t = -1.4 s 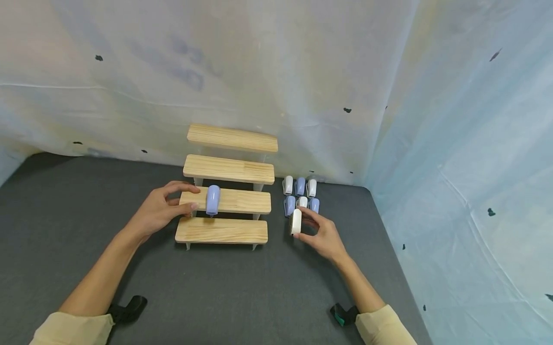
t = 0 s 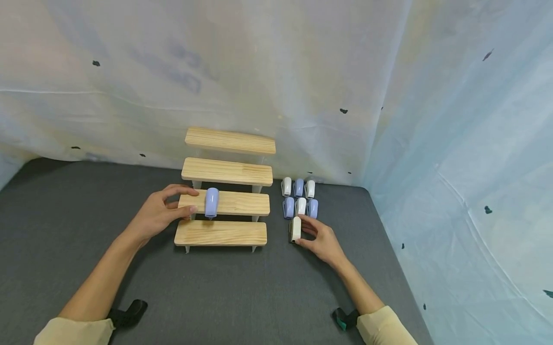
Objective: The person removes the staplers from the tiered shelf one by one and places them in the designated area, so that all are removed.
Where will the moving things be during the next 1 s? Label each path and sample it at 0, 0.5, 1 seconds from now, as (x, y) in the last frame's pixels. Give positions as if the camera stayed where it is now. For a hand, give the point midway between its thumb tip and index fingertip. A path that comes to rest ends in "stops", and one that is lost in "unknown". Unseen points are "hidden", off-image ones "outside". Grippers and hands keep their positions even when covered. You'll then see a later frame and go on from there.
right hand: (294, 229) (296, 222) (287, 214)

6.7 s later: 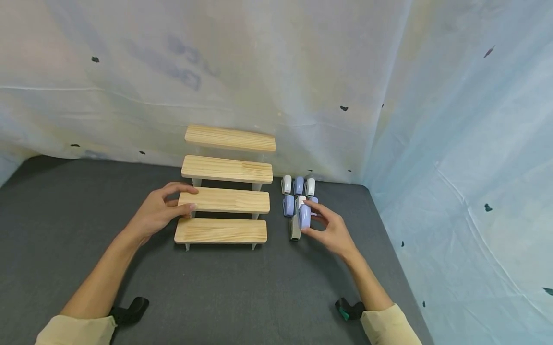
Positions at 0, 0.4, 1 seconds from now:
right hand: (300, 217) (306, 223) (303, 228)

